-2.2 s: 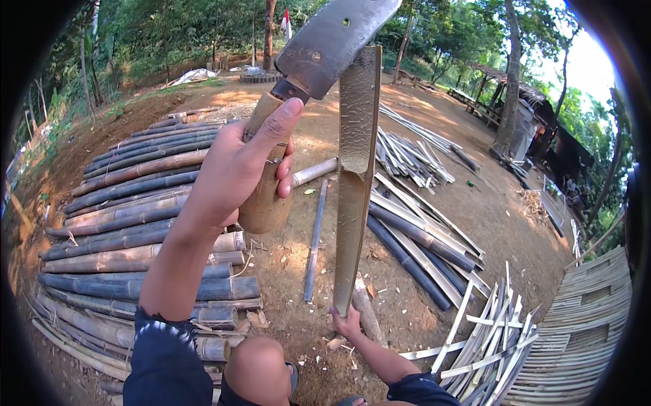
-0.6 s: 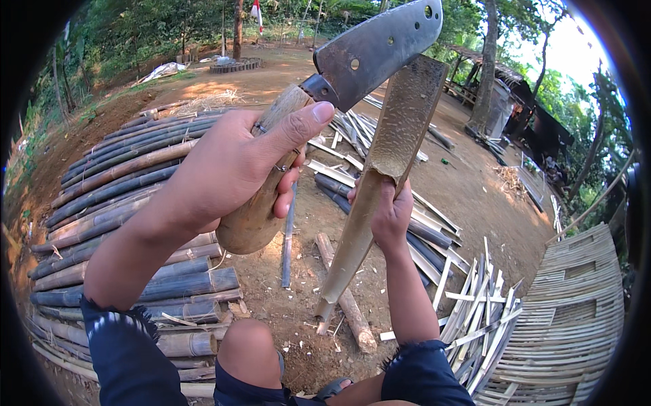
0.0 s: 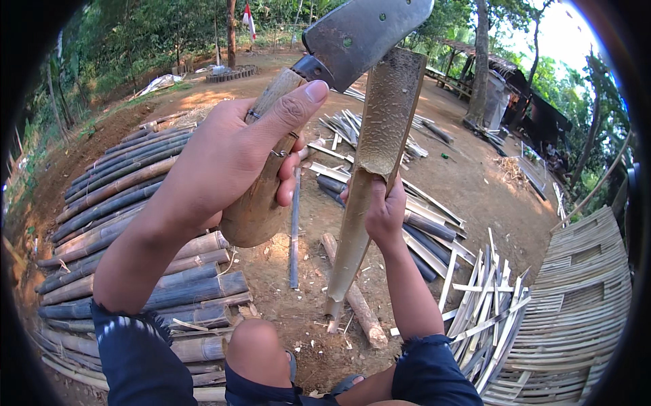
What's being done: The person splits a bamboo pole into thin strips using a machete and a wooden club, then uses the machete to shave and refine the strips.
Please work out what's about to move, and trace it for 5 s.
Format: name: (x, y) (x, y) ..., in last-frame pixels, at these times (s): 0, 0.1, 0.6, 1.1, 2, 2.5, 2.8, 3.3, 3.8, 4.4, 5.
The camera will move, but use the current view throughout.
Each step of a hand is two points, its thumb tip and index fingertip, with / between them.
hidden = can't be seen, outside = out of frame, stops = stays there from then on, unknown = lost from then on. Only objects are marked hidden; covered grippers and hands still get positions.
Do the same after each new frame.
machete with wooden handle: (323, 66) (325, 69) (327, 68) (329, 68) (283, 48) (264, 47) (303, 61) (337, 46) (352, 35) (367, 43) (357, 84)
wooden club: (356, 296) (356, 296) (356, 296) (356, 296) (347, 290) (348, 289) (374, 271) (536, 92) (554, 34) (561, 47) (528, 64)
long split bamboo piece: (368, 188) (366, 189) (365, 186) (365, 186) (365, 184) (341, 173) (369, 160) (389, 127) (396, 134) (402, 138) (387, 157)
left hand: (326, 89)/(298, 145) (325, 89)/(300, 147) (321, 91)/(294, 147) (324, 85)/(297, 144) (239, 70)/(228, 119) (226, 73)/(213, 117) (281, 80)/(262, 118) (328, 67)/(293, 101) (343, 58)/(292, 95) (359, 73)/(315, 93) (337, 129)/(313, 145)
right hand: (376, 172)/(365, 165) (373, 174)/(362, 166) (373, 173)/(359, 169) (369, 177)/(360, 164) (365, 332)/(376, 318) (361, 333)/(375, 327) (395, 308)/(403, 311) (534, 176)/(549, 150) (541, 80)/(549, 56) (552, 98)/(562, 68) (539, 138)/(546, 91)

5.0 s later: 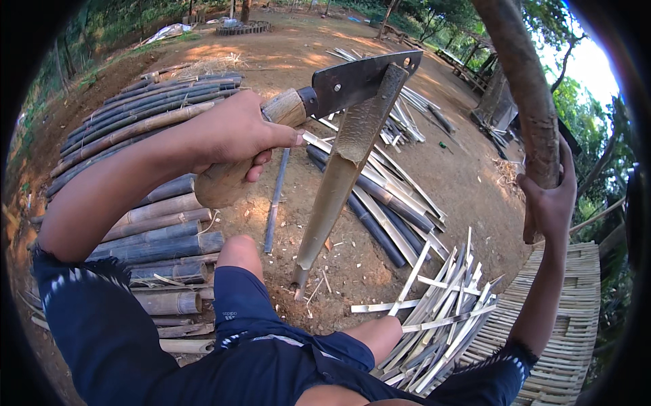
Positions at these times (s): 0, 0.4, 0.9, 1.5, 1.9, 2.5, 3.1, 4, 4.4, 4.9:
machete with wooden handle: (328, 93) (328, 115) (321, 118) (330, 140) (327, 142) (320, 187) (319, 219) (313, 240) (314, 259) (298, 257)
wooden club: (534, 101) (459, 129) (580, 135) (487, 157) (504, 142) (522, 175) (462, 201) (442, 203) (367, 250) (409, 221)
long split bamboo piece: (344, 171) (346, 170) (346, 166) (352, 172) (348, 173) (358, 174) (363, 184) (363, 196) (382, 204) (337, 209)
left hand: (299, 139)/(276, 150) (284, 155)/(262, 168) (280, 160)/(263, 168) (285, 179)/(272, 176) (293, 182)/(280, 181) (292, 218)/(283, 217) (296, 243)/(287, 239) (293, 262)/(285, 258) (297, 279)/(290, 272) (286, 276)/(278, 272)
right hand: (526, 176)/(551, 131) (487, 203)/(492, 146) (557, 128)/(580, 120) (481, 212)/(511, 163) (498, 202)/(530, 164) (488, 207)/(522, 190) (447, 259)/(482, 223) (421, 244)/(460, 219) (371, 300)/(389, 267) (380, 265)/(419, 242)

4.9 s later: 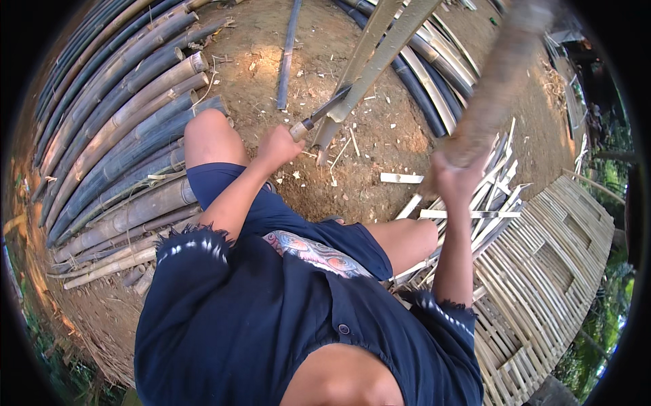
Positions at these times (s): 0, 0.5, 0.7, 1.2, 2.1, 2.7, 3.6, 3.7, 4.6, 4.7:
machete with wooden handle: (317, 116) (312, 122) (317, 123) (306, 111) (304, 60) (299, 75) (304, 81) (306, 82) (295, 90) (295, 90)
wooden club: (488, 101) (514, 94) (525, 96) (357, 158) (354, 143) (473, 135) (371, 96) (371, 96) (425, 103) (421, 101)
long split bamboo piece: (371, 56) (364, 60) (385, 63) (337, 48) (343, 27) (348, 38) (368, 40) (368, 40) (343, 49) (341, 49)
left hand: (302, 142)/(291, 137) (298, 149)/(287, 144) (302, 148)/(291, 143) (288, 143)/(279, 143) (278, 84)/(271, 84) (275, 100)/(272, 96) (281, 102)/(276, 96) (282, 100)/(277, 95) (278, 113)/(272, 108) (277, 113)/(271, 108)
right hand: (436, 146)/(487, 129) (477, 124)/(522, 111) (471, 110)/(528, 105) (357, 197)/(373, 180) (355, 182)/(368, 174) (449, 118)/(472, 122) (365, 125)/(385, 112) (365, 121)/(384, 110) (401, 112)/(425, 107) (389, 114)/(413, 108)

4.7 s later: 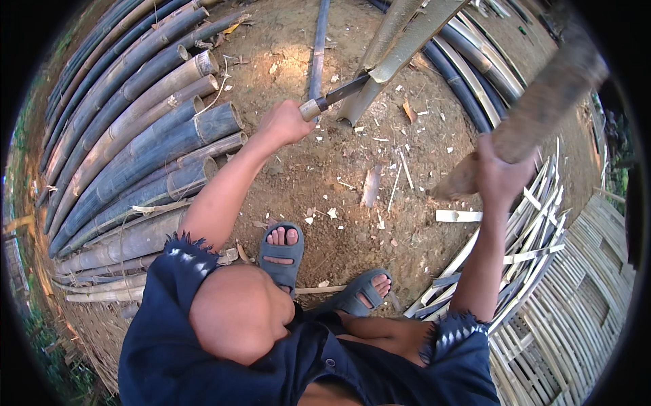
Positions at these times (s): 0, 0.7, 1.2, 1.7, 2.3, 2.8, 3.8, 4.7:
machete with wooden handle: (336, 95) (339, 98) (332, 97) (342, 102) (349, 102) (330, 104) (329, 113) (358, 151)
wooden club: (529, 122) (427, 167) (423, 169) (436, 166) (417, 121) (421, 134) hidden (440, 146)
long split bamboo piece: (399, 43) (386, 30) (373, 20) (402, 45) (426, 36) (377, 34) (375, 34) (373, 68)
left hand: (310, 126)/(302, 119) (312, 129)/(303, 127) (311, 131)/(299, 130) (315, 129)/(304, 124) (312, 128)/(309, 122) (309, 131)/(297, 128) (306, 147)/(298, 146) outside
right hand: (477, 137)/(505, 129) (424, 191)/(448, 178) outside (422, 196)/(445, 188) (418, 162)/(440, 137) (423, 173)/(443, 158) (427, 20)/(442, 10) outside

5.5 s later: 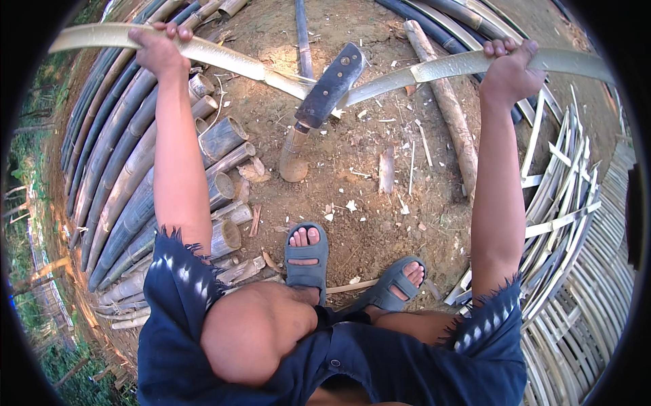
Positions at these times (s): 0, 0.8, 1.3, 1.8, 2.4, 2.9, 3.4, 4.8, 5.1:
machete with wooden handle: (317, 107) (317, 107) (317, 107) (353, 137) (410, 124) (388, 123) (379, 166) (395, 179) (395, 179)
long split bamboo piece: (219, 57) (334, 44) (349, 45) (337, 63) (312, 79) (307, 74) hidden (300, 77) (298, 69)
pale bamboo strip: (458, 65) (383, 85) (403, 47) (468, 66) stops
dark bamboo strip: (303, 41) (303, 41) (303, 41) (303, 41) (303, 41) (303, 41) (303, 41) (311, 63) (303, 54)
right hand: (533, 41)/(521, 44) outside (442, 11)/outside (306, 161)/(326, 161) (384, 157)/(381, 165) (372, 164)/(378, 170) (372, 197)/(375, 205) (418, 206)/(430, 192) (397, 171)/(410, 165)

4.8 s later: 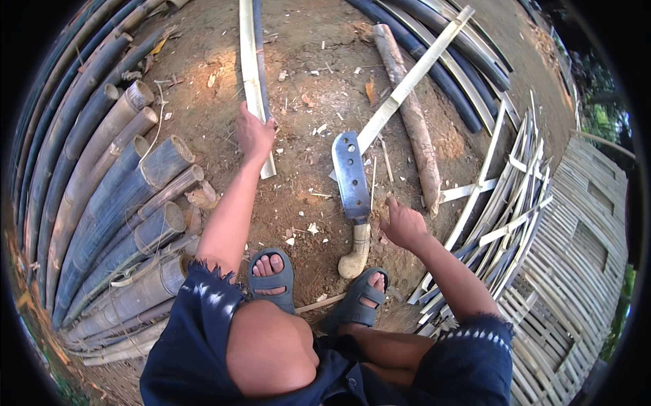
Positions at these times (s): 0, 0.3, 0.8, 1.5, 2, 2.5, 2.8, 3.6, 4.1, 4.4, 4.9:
long split bamboo piece: (252, 86) (251, 76) (319, 111) (524, 212) (528, 229) stops
pale bamboo strip: (402, 91) (402, 91) (402, 91) (402, 91) (402, 91) (402, 91) (402, 91) (402, 91) (402, 91) (415, 74) (421, 97)
dark bamboo strip: (261, 66) (256, 56) (301, 89) (519, 188) hidden hidden hidden hidden hidden hidden hidden
left hand: (272, 123)/(243, 104) (267, 106)/(243, 101) (317, 180)/(298, 162) (404, 216)/(412, 185) (451, 360)/(461, 352) (441, 357)/(442, 348) (437, 363)/(446, 353) (405, 300)/(400, 273) (343, 212)/(327, 220) (364, 244)/(340, 230) (363, 246)/(345, 233)
right hand: (379, 221)/(390, 206) (359, 189)/(371, 181) (353, 90)/(331, 113) (502, 200)/(507, 203) (323, 225)/(298, 222) (283, 269)/(268, 268) (290, 283)/(268, 297) (314, 283)/(316, 277) (363, 170)/(362, 171) (370, 118)/(372, 127) (392, 121)/(390, 127)

